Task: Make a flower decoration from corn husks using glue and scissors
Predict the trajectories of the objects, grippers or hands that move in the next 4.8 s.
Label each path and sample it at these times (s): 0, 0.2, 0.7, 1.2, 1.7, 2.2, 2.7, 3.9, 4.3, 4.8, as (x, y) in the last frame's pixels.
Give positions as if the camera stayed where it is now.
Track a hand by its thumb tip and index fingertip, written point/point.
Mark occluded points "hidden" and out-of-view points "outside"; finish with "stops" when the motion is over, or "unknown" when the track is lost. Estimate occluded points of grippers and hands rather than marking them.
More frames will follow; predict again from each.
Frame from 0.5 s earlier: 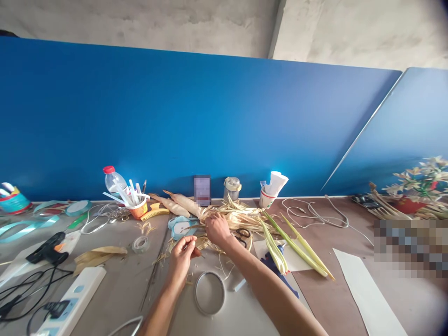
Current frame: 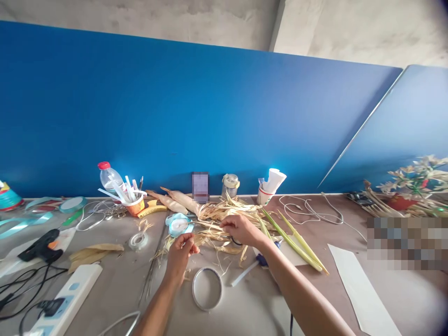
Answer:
pale frayed corn husk bunch: (237, 206) (237, 206) (237, 206) (237, 206) (237, 206) (237, 206) (228, 204) (182, 213) (188, 220) (200, 224)
left hand: (195, 238)/(195, 237) (195, 238)/(195, 236) (195, 238)/(196, 237) (195, 237)/(195, 237) (195, 238)/(195, 237) (194, 238)/(195, 237) (193, 237)/(193, 238) (196, 237)/(193, 240) (197, 237)/(196, 241) (195, 238)/(189, 246)
right hand: (226, 227)/(220, 228) (234, 245)/(225, 242) (230, 241)/(218, 224) (240, 242)/(224, 238) (240, 218)/(240, 221) (248, 185)/(242, 181) (235, 200)/(232, 201) (195, 211)/(196, 215) (197, 246)/(198, 242) (206, 229)/(202, 236)

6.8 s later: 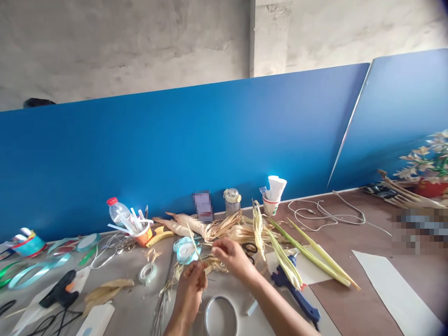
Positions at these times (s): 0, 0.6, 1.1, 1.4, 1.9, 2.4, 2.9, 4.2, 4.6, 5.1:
thin corn husk strip: (193, 241) (198, 258) (202, 254) (208, 249) (204, 263) (201, 263) (203, 269) (203, 258) stops
small corn husk flower piece: hidden (202, 265) (203, 265) (190, 264) (194, 262) (193, 261) (200, 265) (196, 263) (196, 263) hidden
left hand: (202, 261)/(205, 270) (201, 262)/(203, 264) (201, 261)/(201, 270) (190, 257)/(187, 266) (199, 257)/(189, 246) (193, 256)/(193, 250) (200, 260)/(200, 267) (200, 262)/(197, 276) (200, 260)/(197, 274) unknown
right hand: (216, 249)/(215, 248) (213, 267)/(212, 272) (211, 266)/(212, 271) (226, 238)/(228, 243) (215, 251)/(217, 248) (207, 267)/(207, 262) (207, 270)/(206, 265) (210, 249)/(217, 272) (211, 255)/(219, 270) (212, 251)/(216, 275)

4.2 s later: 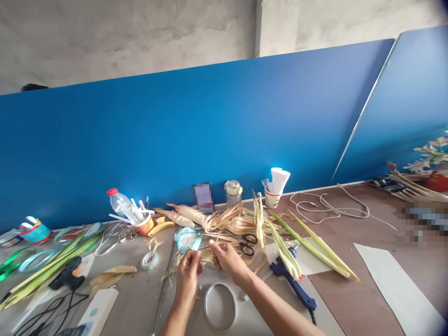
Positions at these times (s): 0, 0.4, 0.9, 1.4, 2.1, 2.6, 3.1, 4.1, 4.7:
thin corn husk strip: (203, 248) (205, 250) (204, 249) (205, 249) (202, 250) (203, 248) (199, 252) (204, 253) (207, 257)
small corn husk flower piece: (195, 253) (195, 253) hidden hidden (196, 252) (202, 255) (195, 254) (203, 257) (206, 259)
right hand: (210, 240)/(216, 262) (210, 246)/(218, 259) (211, 241)/(215, 264) (211, 250)/(216, 261) (210, 257)/(211, 263) (209, 261)/(211, 265) (217, 217)/(212, 204) (208, 262)/(203, 261) (209, 256)/(211, 260)

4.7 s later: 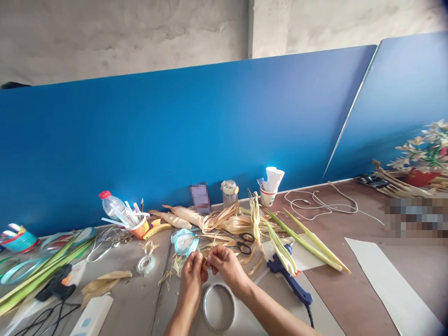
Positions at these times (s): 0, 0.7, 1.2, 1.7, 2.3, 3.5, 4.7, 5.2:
thin corn husk strip: (205, 258) (211, 247) (206, 255) (201, 248) (204, 258) (206, 259) (207, 248) (212, 253)
left hand: (201, 252)/(203, 262) (205, 254)/(204, 251) (204, 253)/(201, 262) (206, 254)/(202, 263) (204, 254)/(201, 266) (204, 253)/(202, 261) (209, 264)/(207, 264) (211, 263)/(208, 262)
right hand: (207, 256)/(209, 260) (213, 245)/(215, 252) (209, 256)/(209, 260) (209, 259)/(209, 262) (210, 261)/(204, 268) (213, 258)/(212, 266) (209, 269)/(207, 268) (213, 262)/(213, 267)

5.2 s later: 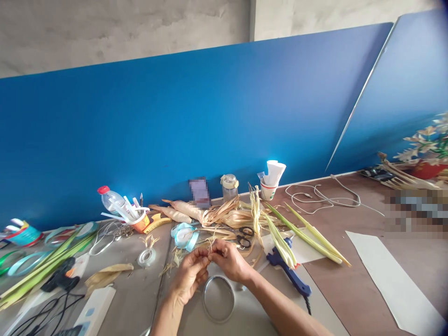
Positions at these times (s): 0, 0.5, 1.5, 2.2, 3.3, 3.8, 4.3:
black-handled scissors: (242, 236) (242, 236) hidden (239, 238) (237, 232) (236, 231) (229, 260)
thin corn husk strip: (211, 247) (207, 247) (195, 242) (206, 241) (204, 240) (202, 240) (200, 237)
small corn husk flower piece: (209, 255) (208, 256) (194, 250) (205, 253) (204, 252) stops
left hand: (209, 257)/(207, 256) (212, 255)/(209, 260) (198, 248)/(195, 253) (208, 252)/(206, 255) (207, 251)/(205, 256) (205, 250)/(203, 255) (203, 251)/(200, 254)
right hand: (212, 256)/(212, 260) (212, 254)/(211, 260) (220, 217)/(215, 212) (243, 235)/(240, 233) (244, 243)/(241, 242) (246, 242)/(243, 240) (228, 261)/(221, 253)

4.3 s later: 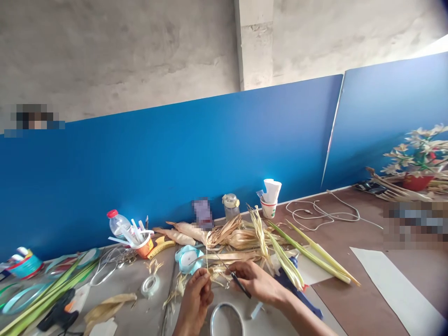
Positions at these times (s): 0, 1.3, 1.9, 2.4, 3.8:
black-handled scissors: (236, 280) (231, 294) (231, 293) (237, 262) (242, 264)
thin corn husk strip: (206, 258) (214, 263) (214, 270) hidden hidden
small corn husk flower piece: (208, 272) (212, 280) (212, 283) (217, 279) (219, 279)
left hand: (210, 272)/(207, 277) (213, 278)/(209, 281) (213, 277)/(210, 282) (220, 280)/(217, 286) (222, 279)/(219, 288)
right hand: (235, 280)/(227, 273) (232, 302)/(237, 304) (232, 297)/(232, 301) (243, 275)/(241, 271) (224, 276)/(228, 285)

